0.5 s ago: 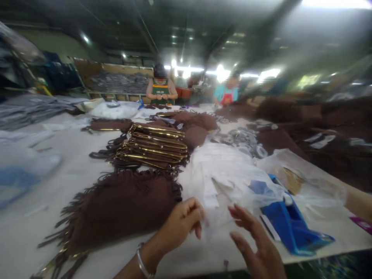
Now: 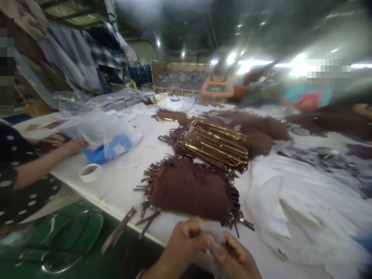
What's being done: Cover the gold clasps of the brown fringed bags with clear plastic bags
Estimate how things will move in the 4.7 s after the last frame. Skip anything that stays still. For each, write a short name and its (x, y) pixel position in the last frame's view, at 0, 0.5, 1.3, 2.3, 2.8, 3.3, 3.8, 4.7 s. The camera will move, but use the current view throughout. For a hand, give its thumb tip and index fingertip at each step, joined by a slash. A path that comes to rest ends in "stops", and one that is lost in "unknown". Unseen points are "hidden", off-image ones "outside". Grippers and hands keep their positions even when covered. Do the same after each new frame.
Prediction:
small clear plastic bag: (214, 248) (132, 267) (130, 269) (134, 269) (132, 263) (134, 263) (134, 263) (135, 259)
left hand: (213, 239)/(212, 242) (137, 254)/(132, 263) (136, 254)/(128, 258) (142, 247)/(134, 256) (141, 246)/(133, 254) (141, 245)/(135, 253) (142, 245)/(135, 253) (142, 232)/(145, 250)

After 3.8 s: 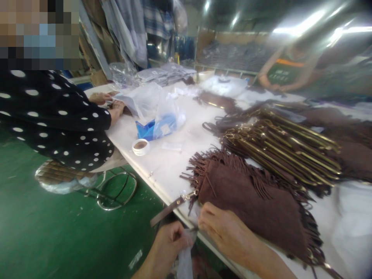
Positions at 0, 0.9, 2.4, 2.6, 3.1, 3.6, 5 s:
brown fringed suede bag: (251, 199) (251, 199) (248, 206) (250, 206) (247, 210) (241, 214) (240, 213)
small clear plastic bag: (185, 254) (189, 254) (199, 261) (203, 264) (200, 273) (190, 266) (192, 252)
left hand: (193, 239)/(184, 242) (197, 229)/(195, 245) (208, 235)/(208, 252) (214, 234)/(211, 254) (208, 229)/(209, 239) (199, 230)/(201, 237) (194, 233)/(193, 242)
right hand: (203, 224)/(205, 236) (208, 226)/(203, 234) (205, 254)/(197, 252) (205, 251)/(199, 261) (203, 271)/outside (196, 252)/(191, 267) (199, 254)/(196, 242)

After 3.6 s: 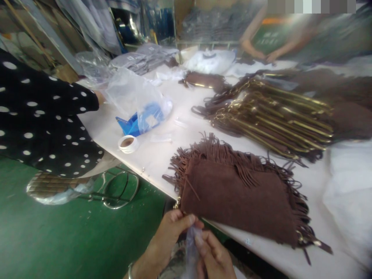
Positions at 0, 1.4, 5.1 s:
small clear plastic bag: (191, 250) (193, 235) (192, 253)
left hand: (196, 216)/(199, 221) (193, 219)/(193, 226) (196, 224)/(196, 228)
right hand: (196, 236)/(194, 249) (200, 236)/(195, 226) (213, 239)/(208, 242)

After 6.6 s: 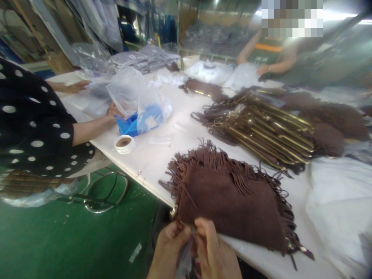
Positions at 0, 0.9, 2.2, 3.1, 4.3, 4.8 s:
small clear plastic bag: (186, 256) (187, 254) (192, 246) (190, 251) (188, 257) (194, 262)
left hand: (191, 227)/(193, 229) (193, 231)/(189, 231) (191, 233)/(192, 232) (187, 231)/(188, 232) (193, 235)/(195, 228) (192, 244)/(197, 239)
right hand: (204, 237)/(196, 225) (206, 234)/(199, 229) (192, 249)/(192, 232) (194, 247)/(190, 235) (191, 248)/(192, 241) (195, 256)/(189, 263)

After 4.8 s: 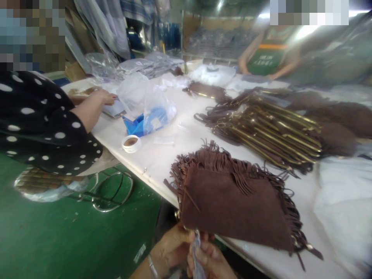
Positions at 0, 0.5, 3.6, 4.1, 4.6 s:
brown fringed suede bag: (234, 200) (235, 201) (212, 175) (226, 170) (226, 170)
left hand: (196, 238)/(201, 235) (200, 233)/(198, 231) (241, 200)/(236, 193) unknown
right hand: (199, 250)/(192, 257) (197, 251)/(190, 253) (209, 199)/(206, 188) outside outside

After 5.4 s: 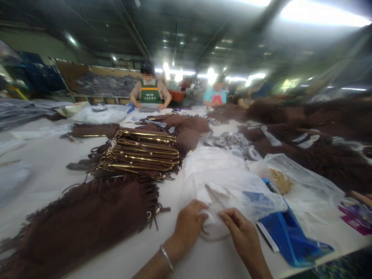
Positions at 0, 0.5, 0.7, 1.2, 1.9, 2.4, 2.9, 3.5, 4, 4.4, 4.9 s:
small clear plastic bag: (214, 221) (219, 222) (232, 231) outside hidden hidden hidden hidden hidden hidden hidden
left hand: (204, 215)/(210, 211) (210, 216)/(213, 220) (218, 225)/(220, 231) outside unknown
right hand: (222, 214)/(222, 220) (229, 218)/(231, 223) (247, 224)/(248, 230) outside/(173, 243) outside outside unknown

